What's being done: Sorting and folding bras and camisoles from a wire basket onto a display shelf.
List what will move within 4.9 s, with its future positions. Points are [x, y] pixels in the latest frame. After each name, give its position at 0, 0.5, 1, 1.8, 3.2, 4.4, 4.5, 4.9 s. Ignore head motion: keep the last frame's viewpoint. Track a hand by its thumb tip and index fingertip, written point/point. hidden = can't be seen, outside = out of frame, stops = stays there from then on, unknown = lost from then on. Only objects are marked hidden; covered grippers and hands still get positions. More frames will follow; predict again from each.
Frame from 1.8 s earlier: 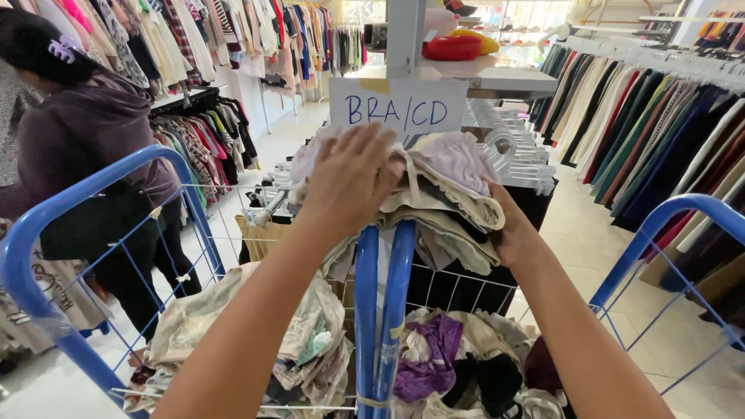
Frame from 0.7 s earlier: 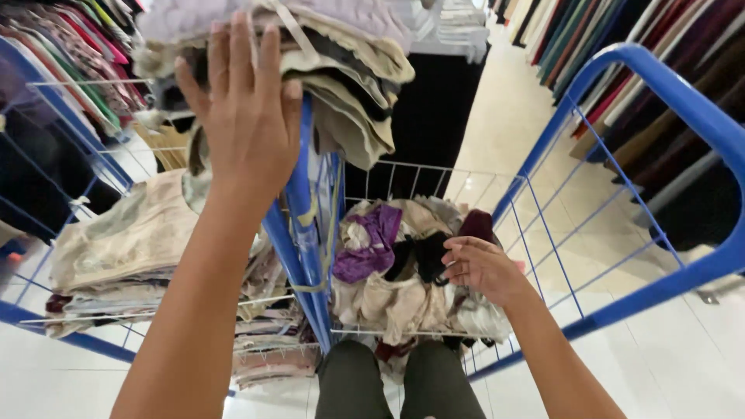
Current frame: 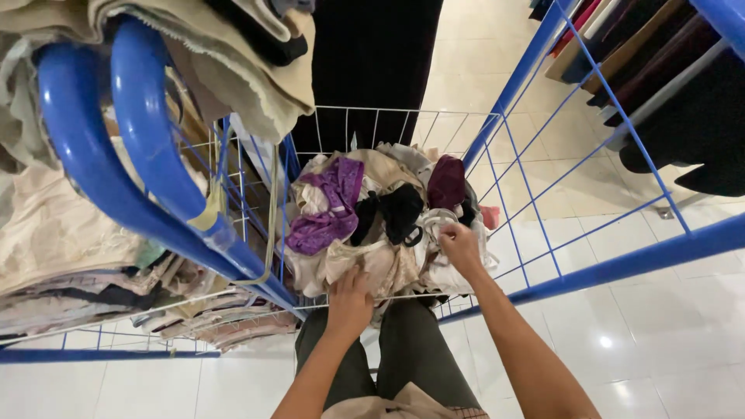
maroon patterned bra: [446, 183] [444, 173] [424, 182] [345, 405] [360, 400] [382, 396] [385, 390] [390, 384]
white dotted bra: [440, 239] [440, 239] [440, 239] [440, 239] [440, 239] [440, 239] [440, 239] [436, 278]
right hand: [442, 234]/[442, 231] [447, 203]/[454, 193] [443, 210]/[438, 194] [419, 297]/[413, 296] [466, 335]/[453, 324] [415, 369]/[421, 340] [430, 341]/[435, 322] [438, 290]/[449, 293]

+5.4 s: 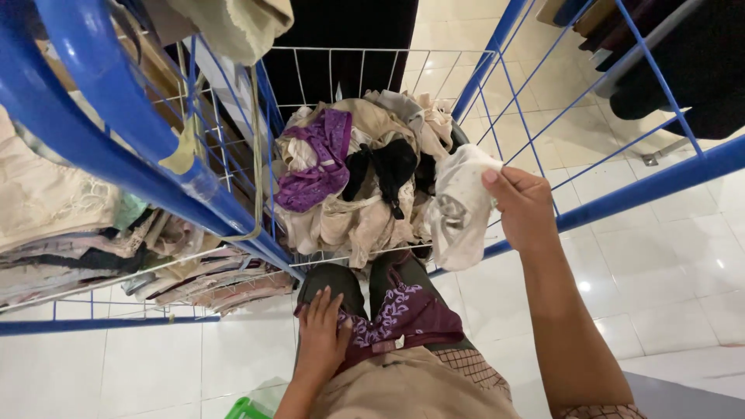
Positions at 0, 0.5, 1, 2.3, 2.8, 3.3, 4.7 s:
maroon patterned bra: [393, 320] [388, 363] stops
white dotted bra: [462, 207] [408, 300] [366, 295] [380, 333] [393, 320] [386, 320] [395, 343]
beige bra: [361, 223] [361, 223] [361, 223] [361, 223] [361, 223] [361, 223] [407, 217]
left hand: [350, 323]/[341, 295] [382, 283]/[372, 243] [346, 294]/[334, 261] [307, 384]/[308, 349] [349, 340]/[343, 312] [361, 332]/[350, 306] [371, 290]/[348, 257]
right hand: [488, 174]/[479, 180] [413, 270]/[414, 249] [420, 268]/[416, 251] [470, 322]/[450, 304] [428, 278]/[438, 274] [420, 276]/[430, 279] [455, 207]/[445, 176]

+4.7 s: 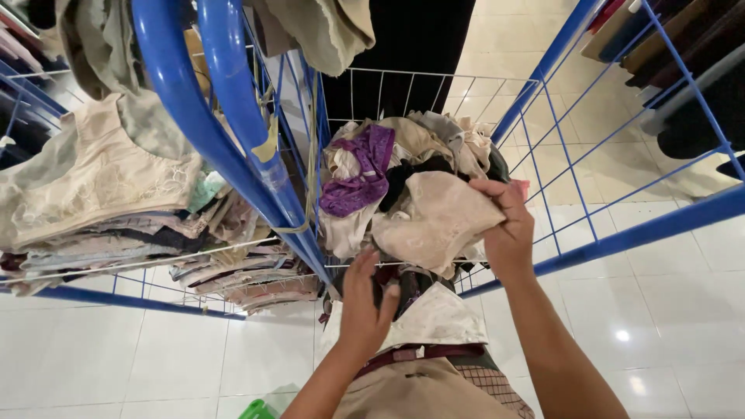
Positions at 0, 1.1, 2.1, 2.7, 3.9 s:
beige bra: [436, 221] [407, 317] [396, 334] [408, 329] [339, 334]
peach lace bandeau: hidden [425, 253] [425, 253] [424, 255] [396, 290]
left hand: [396, 290]/[378, 256] [301, 311]/[308, 277] [319, 400]/[326, 360] [370, 339]/[357, 308] [372, 288]/[398, 283]
right hand: [481, 217]/[473, 187] [529, 264]/[516, 256] [484, 349]/[467, 326] [442, 258]/[456, 257] [416, 320]/[415, 309]

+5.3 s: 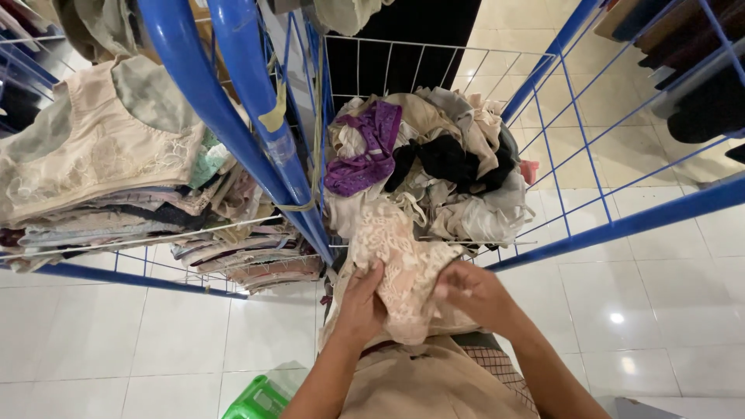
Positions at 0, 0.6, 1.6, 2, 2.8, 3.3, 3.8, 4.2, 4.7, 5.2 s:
peach lace bandeau: [399, 265] [424, 277] [449, 234] [459, 243] [458, 248] [459, 248] [457, 265] [421, 269] [409, 286] [403, 295]
left hand: [376, 261]/[390, 251] [385, 266]/[391, 252] [399, 257]/[392, 224] [440, 289]/[414, 251] [432, 293]/[409, 269] [431, 290]/[394, 246] [340, 276]/[342, 259] [284, 263]/[290, 246] [329, 326]/[337, 311] [327, 337]/[332, 311]
right hand: [441, 292]/[441, 287] [474, 252]/[470, 257] [510, 230]/[498, 211] [508, 229]/[493, 204] [515, 238]/[500, 211] [516, 247]/[500, 215] [567, 245]/[555, 236] [550, 238]/[541, 232] [489, 279]/[489, 280] [475, 287]/[484, 267]

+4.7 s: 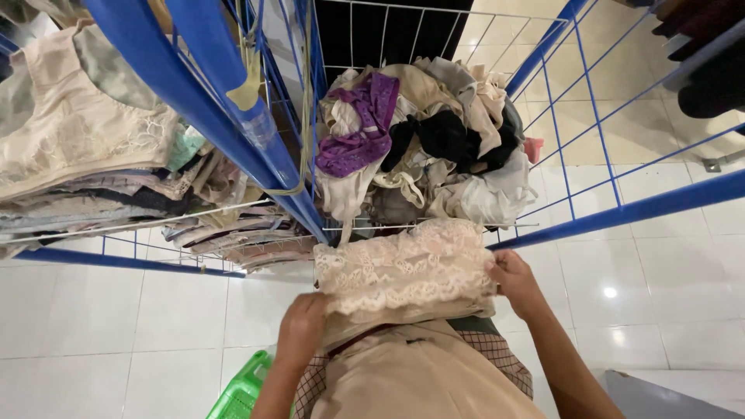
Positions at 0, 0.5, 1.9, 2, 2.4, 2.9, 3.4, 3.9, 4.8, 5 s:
peach lace bandeau: [405, 270] [398, 279] [400, 255] [398, 253] [400, 254] [404, 261] [403, 266] [407, 266] [388, 327] [388, 327]
purple lace bra: [360, 127] [360, 127] [357, 130] [358, 133] [363, 108] [378, 90] [409, 180] stops
cream padded camisole bra: [345, 192] [345, 192] [345, 192] [345, 192] [342, 170] [432, 69] [410, 158] [414, 167] [435, 180] [439, 198]
left hand: [322, 311]/[330, 296] [321, 321]/[325, 296] [367, 268]/[365, 257] [368, 268]/[369, 259] [366, 269]/[361, 253] [359, 266]/[354, 251] [361, 273]/[357, 252] [361, 271]/[357, 252] [404, 214]/[397, 178] [384, 211]/[385, 190]
right hand: [488, 263]/[487, 263] [473, 271]/[483, 250] [395, 116]/[398, 116] [389, 116]/[394, 112] [411, 85]/[408, 80] [406, 135]/[400, 127] [416, 175]/[423, 159] [444, 182]/[466, 164] [460, 188]/[465, 171] [448, 227]/[485, 177]

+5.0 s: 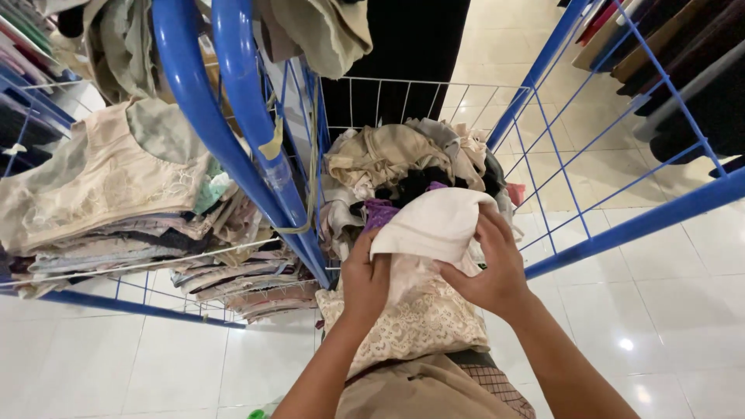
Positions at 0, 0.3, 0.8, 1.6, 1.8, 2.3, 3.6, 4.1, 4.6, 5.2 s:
maroon patterned bra: hidden hidden hidden hidden hidden hidden [536, 304] outside [664, 91] [744, 67]
cream padded camisole bra: [428, 230] [432, 252] [412, 269] [402, 292] [408, 297] [402, 317] [473, 225] outside outside outside
left hand: [385, 249]/[385, 230] [387, 280]/[385, 254] [314, 291]/[317, 269] [306, 309]/[307, 292] [318, 347]/[323, 325] [320, 384]/[330, 358] unknown
right hand: [439, 258]/[467, 213] [487, 243]/[487, 221] [508, 237]/[505, 223] [511, 256]/[499, 245] [509, 292]/[494, 288] [505, 335]/[489, 327] [560, 241]/[543, 227] outside outside/[718, 42] outside

